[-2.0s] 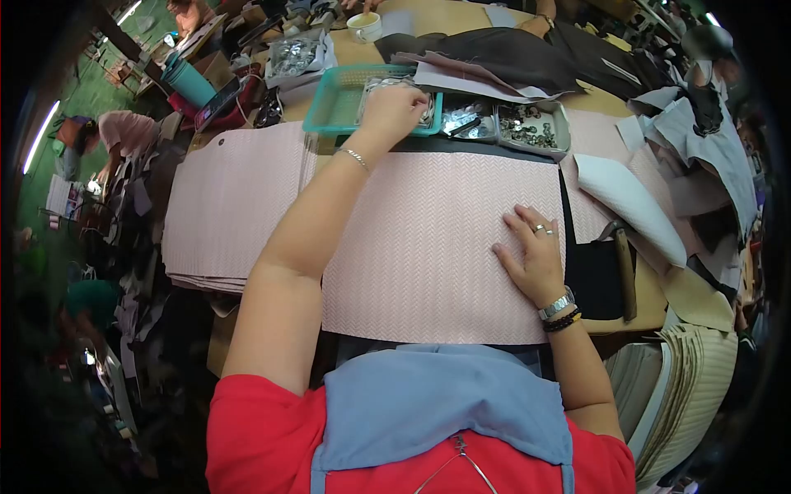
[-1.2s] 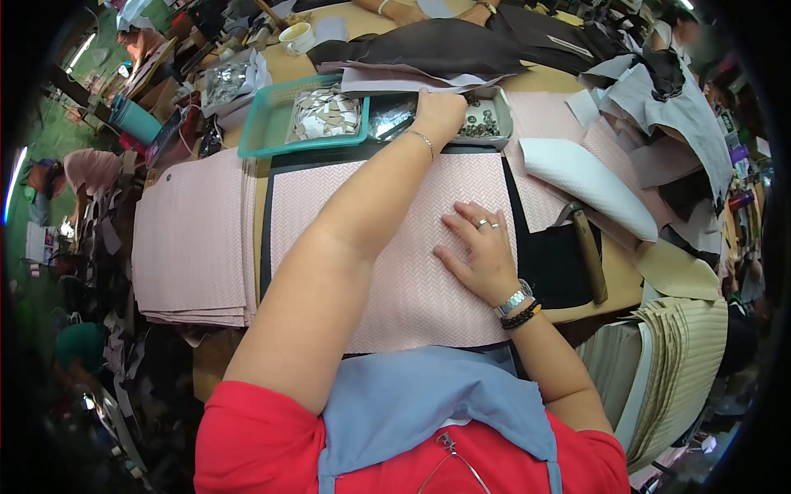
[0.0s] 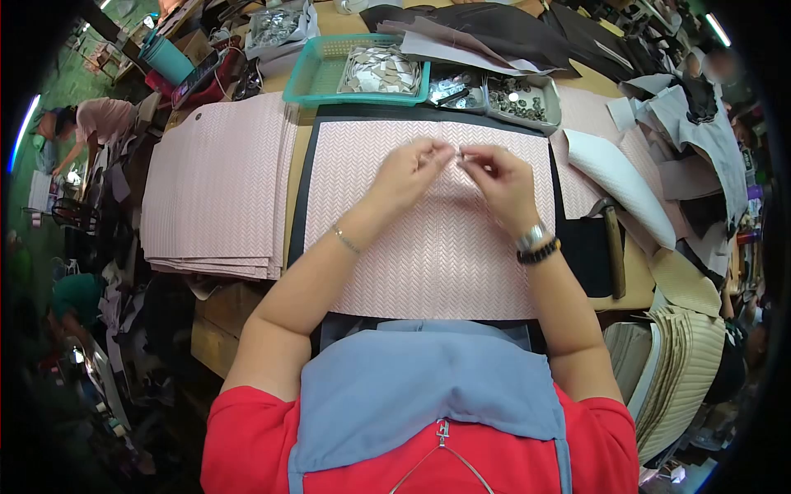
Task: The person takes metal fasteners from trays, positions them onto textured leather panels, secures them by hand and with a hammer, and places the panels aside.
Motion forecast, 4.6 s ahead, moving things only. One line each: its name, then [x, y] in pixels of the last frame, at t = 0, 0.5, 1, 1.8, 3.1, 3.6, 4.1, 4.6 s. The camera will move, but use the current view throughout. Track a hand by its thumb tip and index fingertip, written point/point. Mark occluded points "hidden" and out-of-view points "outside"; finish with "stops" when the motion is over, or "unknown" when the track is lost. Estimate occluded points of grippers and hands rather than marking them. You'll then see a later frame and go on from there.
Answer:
pink textured leather panel: [430, 220] [429, 217] [430, 219] [433, 232] [438, 232] [435, 230] [428, 233] [434, 236]
round metal snap fastener: [461, 156] [447, 133] [439, 138] hidden hidden hidden hidden hidden
small white backing square: hidden hidden hidden hidden hidden hidden [389, 64] [440, 244]
left hand: [448, 158]/[444, 151] [431, 128]/[428, 126] [433, 127]/[430, 129] [421, 265]/[426, 251] [439, 251]/[436, 246] [439, 250]/[436, 246] [438, 253]/[434, 243] [433, 249]/[437, 221]
right hand: [463, 166]/[464, 152] [451, 143]/[451, 132] [443, 145]/[443, 133] [451, 262]/[450, 256] [452, 89]/[453, 85] [400, 78]/[403, 73] [389, 72]/[389, 67] [447, 246]/[447, 241]

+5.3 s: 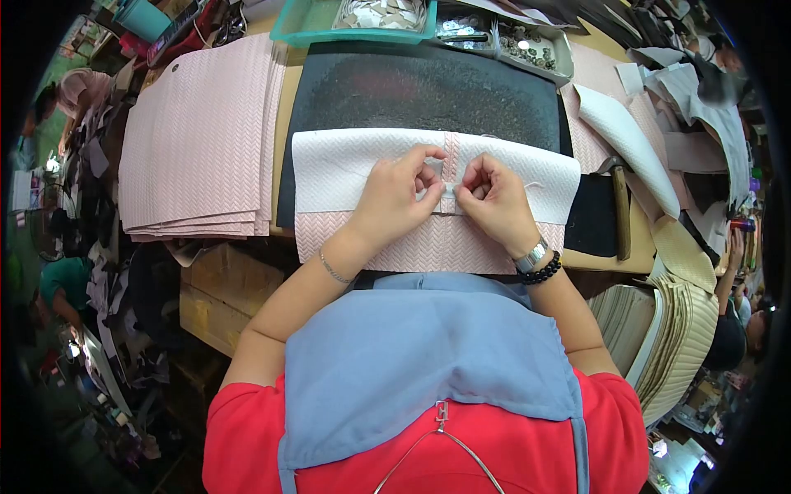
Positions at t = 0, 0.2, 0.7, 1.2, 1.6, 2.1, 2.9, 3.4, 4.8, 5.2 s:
wooden-handled hammer: [620, 201] [620, 201] [620, 201] [620, 201] [620, 201] [620, 201] [620, 201] [620, 198] [511, 218] [504, 214]
flat metal washer: hidden hidden hidden hidden [470, 21] [462, 118] [446, 190] hidden [447, 190] [444, 191]
left hand: [441, 188]/[442, 162] [439, 188]/[446, 165] [447, 198]/[446, 190] [449, 199]/[447, 192] [448, 198]/[446, 190] [447, 204]/[448, 179] [447, 203]/[442, 187] [442, 198]/[442, 190] [439, 199]/[436, 191] [444, 209]/[443, 174]
right hand: [458, 189]/[464, 185] [459, 189]/[464, 181] [486, 46]/[489, 43] [461, 29]/[474, 24] [471, 24]/[471, 21] [470, 125]/[464, 115] [454, 191]/[453, 182] [614, 200]/[630, 191] [518, 261]/[524, 217] [526, 258]/[517, 212]

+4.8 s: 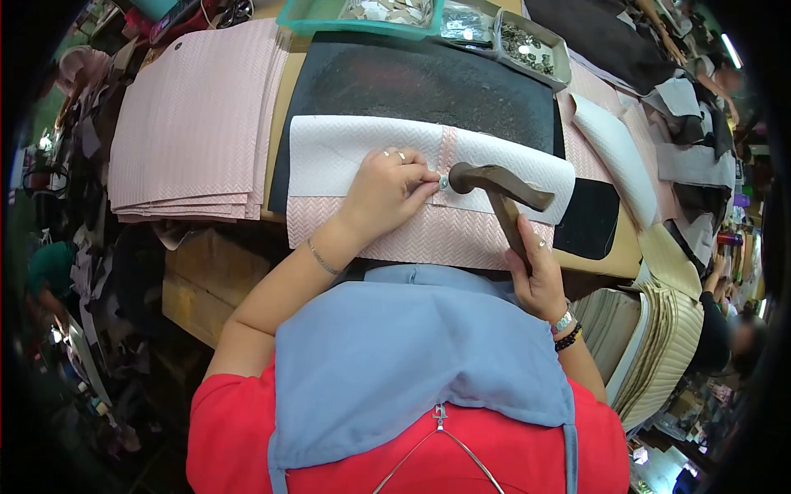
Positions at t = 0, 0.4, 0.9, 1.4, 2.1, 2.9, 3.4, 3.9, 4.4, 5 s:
pink textured leather panel: [429, 175] [428, 176] [424, 176] [427, 176] [431, 158] [389, 148] [193, 124] [186, 116] stops
pink textured leather panel: [617, 153] [617, 153] [617, 153] [617, 153] [617, 153] [617, 153] [617, 153] [632, 161] [604, 100] [460, 134]
wooden-handled hammer: [504, 212] [497, 208] [496, 190] [505, 215] [620, 214] stops
round metal snap fastener: hidden hidden hidden hidden [453, 70] [424, 62] [182, 52] stops
left hand: [434, 190]/[431, 183] [438, 201]/[440, 166] [441, 206]/[433, 126] [437, 212]/[440, 142] [332, 73]/[298, 50] [297, 112]/[294, 103] [138, 109]/[101, 96] [208, 102]/[179, 77] [417, 184]/[415, 141] [313, 134]/[323, 121]
right hand: [509, 256]/[517, 212] [518, 252]/[512, 206] [536, 237]/[514, 190] [522, 248]/[516, 211] [537, 219]/[544, 196] [508, 210]/[516, 185] [497, 211]/[504, 188] [597, 137]/[611, 127] [584, 132]/[583, 113] [546, 129]/[563, 108]

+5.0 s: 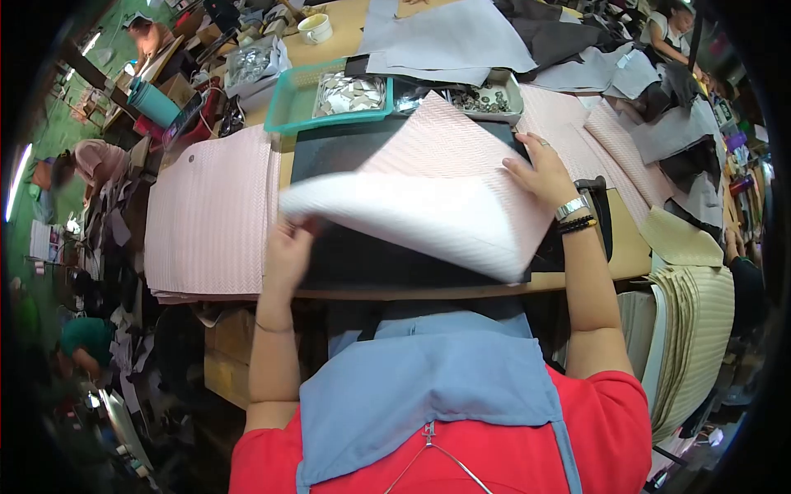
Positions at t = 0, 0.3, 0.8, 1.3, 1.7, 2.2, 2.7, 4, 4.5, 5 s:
pink textured leather panel: [426, 195] [410, 209] [407, 218] [398, 229] [407, 232] [407, 231] [403, 231] [398, 228] stops
round metal snap fastener: hidden hidden hidden hidden hidden hidden [453, 130] [399, 155] [396, 159] hidden
left hand: [309, 221]/[314, 209] [279, 210]/[284, 194] [286, 224]/[280, 207] [287, 191]/[286, 167] [392, 176]/[377, 150] [386, 177]/[376, 144] [389, 156]/[383, 148] [385, 148]/[388, 147] [388, 152]/[387, 150] [388, 175]/[392, 169]
right hand: [508, 164]/[520, 138] [500, 182]/[515, 159] [522, 206]/[527, 201] [528, 249]/[533, 233] [495, 126]/[501, 121] [476, 89]/[478, 85] [449, 137]/[451, 124] [404, 164]/[405, 155] [400, 168]/[404, 160] [407, 170]/[409, 168]

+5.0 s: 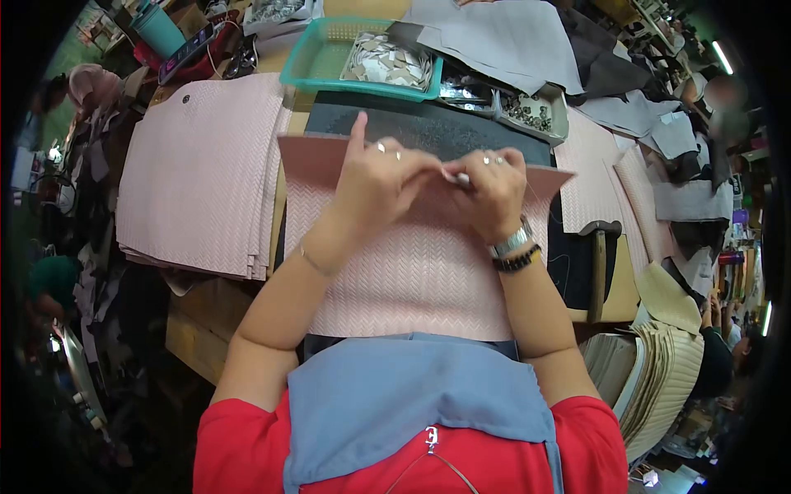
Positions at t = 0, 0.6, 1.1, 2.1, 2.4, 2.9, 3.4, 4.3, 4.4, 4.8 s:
pink textured leather panel: [418, 241] [416, 256] [402, 256] [417, 260] [418, 261] [417, 260] [420, 257] [418, 256] [415, 256] [411, 256]
flat metal washer: hidden hidden hidden hidden hidden hidden hidden [466, 79] [464, 82] [422, 249]
left hand: [427, 174]/[435, 170] [432, 258]/[428, 254] [430, 259]/[425, 254] [423, 250]/[426, 244] [422, 252]/[429, 239] [420, 249]/[424, 226] [426, 257]/[426, 253] [428, 255]/[423, 252] [428, 260]/[425, 253] [424, 266]/[429, 229]
right hand: [448, 173]/[453, 173] [455, 145]/[454, 135] [417, 69]/[415, 69] [440, 247]/[438, 237] [445, 250]/[449, 245] [440, 250]/[447, 244] [479, 186]/[480, 178] [468, 85]/[468, 80] [466, 86]/[468, 80] [434, 256]/[432, 245]

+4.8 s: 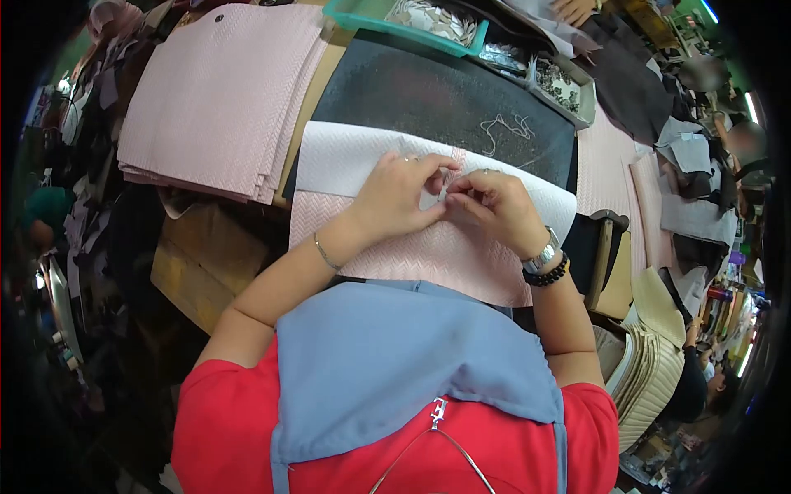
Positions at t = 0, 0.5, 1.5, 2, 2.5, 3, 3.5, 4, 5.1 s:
pink textured leather panel: [429, 201] [432, 202] [437, 205] [434, 203] [435, 203] [434, 203] [433, 202] [458, 207] [214, 98]
wooden-handled hammer: [601, 253] [601, 253] [515, 242] [511, 230] [504, 225] [486, 207] [521, 238] [605, 257] [605, 257]
small white backing square: hidden hidden [453, 198] [452, 195] [449, 194] [449, 194] [449, 194] [454, 176] hidden
flat metal washer: [445, 191] [448, 192] [454, 194] [453, 191] [448, 194] [448, 194] [448, 194] [451, 175] hidden
left hand: [443, 210]/[455, 174] [447, 207]/[451, 194] [444, 200]/[445, 192] [443, 199]/[441, 193] [443, 210]/[445, 183] [447, 215]/[447, 144] [434, 220]/[442, 177] [404, 122]/[398, 96] [116, 79]/[113, 76]
right hand: [455, 201]/[455, 191] [564, 215]/[557, 207] [510, 275]/[521, 234] [506, 264]/[518, 219] [513, 261]/[510, 211] [507, 253]/[491, 205] [528, 269]/[535, 228] [514, 268]/[517, 261] [521, 184]/[537, 157]

